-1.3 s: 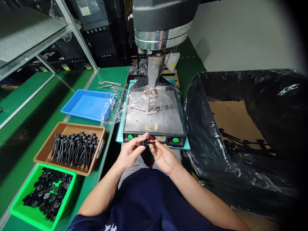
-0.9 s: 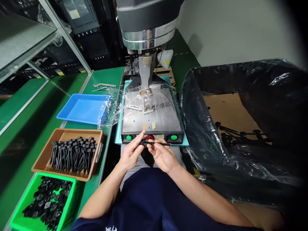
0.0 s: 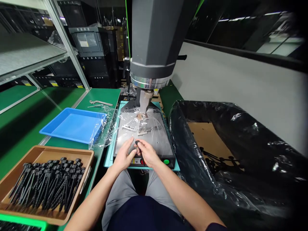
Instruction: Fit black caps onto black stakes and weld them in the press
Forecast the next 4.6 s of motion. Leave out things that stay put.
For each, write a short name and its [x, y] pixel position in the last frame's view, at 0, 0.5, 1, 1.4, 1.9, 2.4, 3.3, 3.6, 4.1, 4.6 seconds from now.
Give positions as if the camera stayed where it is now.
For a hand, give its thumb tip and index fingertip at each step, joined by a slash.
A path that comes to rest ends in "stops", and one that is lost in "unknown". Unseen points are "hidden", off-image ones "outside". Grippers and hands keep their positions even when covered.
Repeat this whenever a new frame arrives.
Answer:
black plastic stake: [138, 148] [143, 124] stops
round black cap: [137, 142] [146, 118] [144, 116] stops
left hand: [136, 150]/[135, 139] [127, 132]/[127, 132] [127, 133]/[126, 132] [127, 133]/[126, 133] [127, 134]/[127, 133] [128, 133]/[127, 133] [125, 135]/[125, 135] [119, 158]/[113, 152] [119, 158]/[113, 152] [110, 138]/[110, 138]
right hand: [138, 142]/[136, 141] [146, 120]/[147, 117] [144, 116]/[143, 113] [143, 115]/[144, 114] [145, 120]/[148, 115] [153, 124]/[155, 119] [155, 152]/[153, 145] [167, 163]/[169, 154] [167, 160]/[173, 152] [175, 134]/[171, 134]

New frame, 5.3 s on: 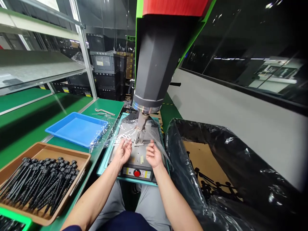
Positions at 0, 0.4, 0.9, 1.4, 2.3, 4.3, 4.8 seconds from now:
black plastic stake: [138, 135] [138, 135] [140, 134] [134, 163] [129, 167] hidden hidden
round black cap: [141, 128] [141, 128] [143, 128] [137, 158] [130, 160] hidden hidden
left hand: [125, 139]/[126, 138] [128, 136]/[128, 136] [128, 133]/[127, 133] [130, 153]/[129, 151] [130, 173]/[131, 172] outside [10, 220]/[14, 216]
right hand: [151, 143]/[152, 141] [144, 133]/[144, 131] [141, 128]/[142, 128] [133, 163]/[137, 157] [126, 167]/[126, 165] unknown

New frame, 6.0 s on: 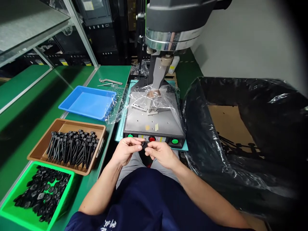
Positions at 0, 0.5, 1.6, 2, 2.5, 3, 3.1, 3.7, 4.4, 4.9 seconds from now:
black plastic stake: [147, 146] [147, 145] [147, 133] [158, 111] [153, 102] [151, 102] stops
round black cap: [143, 145] [144, 143] [153, 131] [158, 102] [157, 93] [154, 94] stops
left hand: [143, 148]/[139, 144] [145, 146]/[141, 143] [150, 135]/[149, 131] [139, 110]/[139, 109] [142, 105]/[141, 107] [143, 106]/[141, 107] [144, 106]/[142, 107] [142, 105]/[140, 106] [143, 107]/[140, 107] [134, 135]/[134, 139]
right hand: [145, 149]/[147, 154] [147, 148]/[150, 152] [155, 129]/[152, 126] [157, 103]/[157, 99] [156, 92]/[155, 89] [155, 92]/[154, 91] [156, 92]/[155, 90] [163, 90]/[161, 90] [159, 121]/[155, 117] [173, 140]/[171, 143]

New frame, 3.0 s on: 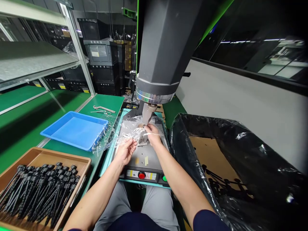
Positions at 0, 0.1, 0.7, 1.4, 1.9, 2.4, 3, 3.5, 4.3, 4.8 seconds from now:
black plastic stake: [141, 133] [142, 133] [141, 135] [141, 135] [141, 135] [141, 135] [141, 135] [141, 135] [144, 133] [142, 158]
round black cap: [144, 126] [144, 126] [144, 127] [144, 127] [144, 127] hidden hidden hidden [146, 126] [142, 151]
left hand: [133, 139]/[131, 139] [134, 139]/[132, 139] [132, 138]/[130, 137] [133, 140]/[131, 139] [122, 171]/[121, 175] [124, 170]/[121, 175] [115, 141]/[114, 142] [128, 142]/[128, 139] [134, 134]/[133, 135] [132, 137]/[131, 137]
right hand: [145, 126]/[144, 124] [146, 126]/[145, 124] [152, 124]/[150, 123] [148, 155]/[145, 149] [163, 177]/[161, 180] [158, 177]/[157, 181] [166, 140]/[165, 139] [161, 141]/[163, 137] [144, 127]/[143, 125] [141, 154]/[142, 152]

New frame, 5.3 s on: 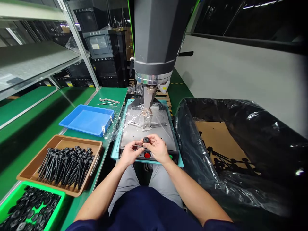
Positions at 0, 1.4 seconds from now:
black plastic stake: [145, 144] [137, 148]
round black cap: [146, 140] [133, 140]
left hand: [144, 148]/[142, 144] [137, 154]/[137, 152]
right hand: [143, 144]/[146, 138] [132, 148]/[133, 148]

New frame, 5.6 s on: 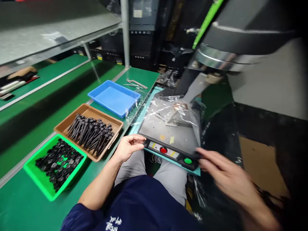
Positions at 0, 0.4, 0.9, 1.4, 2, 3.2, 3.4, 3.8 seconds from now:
black plastic stake: [198, 155] [162, 156] [164, 152] [168, 151] [169, 155] [183, 137] [180, 127] [180, 114]
round black cap: [146, 143] [159, 153] [162, 149] [166, 149] [166, 153] [183, 128] [184, 118] [186, 108]
left hand: [144, 148]/[143, 140] [159, 157]/[158, 149] [163, 153]/[160, 148] [163, 156]/[166, 150] [165, 155]/[167, 153] [164, 128]/[162, 128] [162, 118]/[161, 118] [163, 114]/[160, 115]
right hand: [198, 157]/[193, 151] [164, 156]/[162, 154] [165, 154]/[163, 155] [167, 155]/[168, 154] [170, 157]/[169, 159] [184, 129]/[184, 126] [182, 119]/[182, 116] [185, 109]/[187, 105]

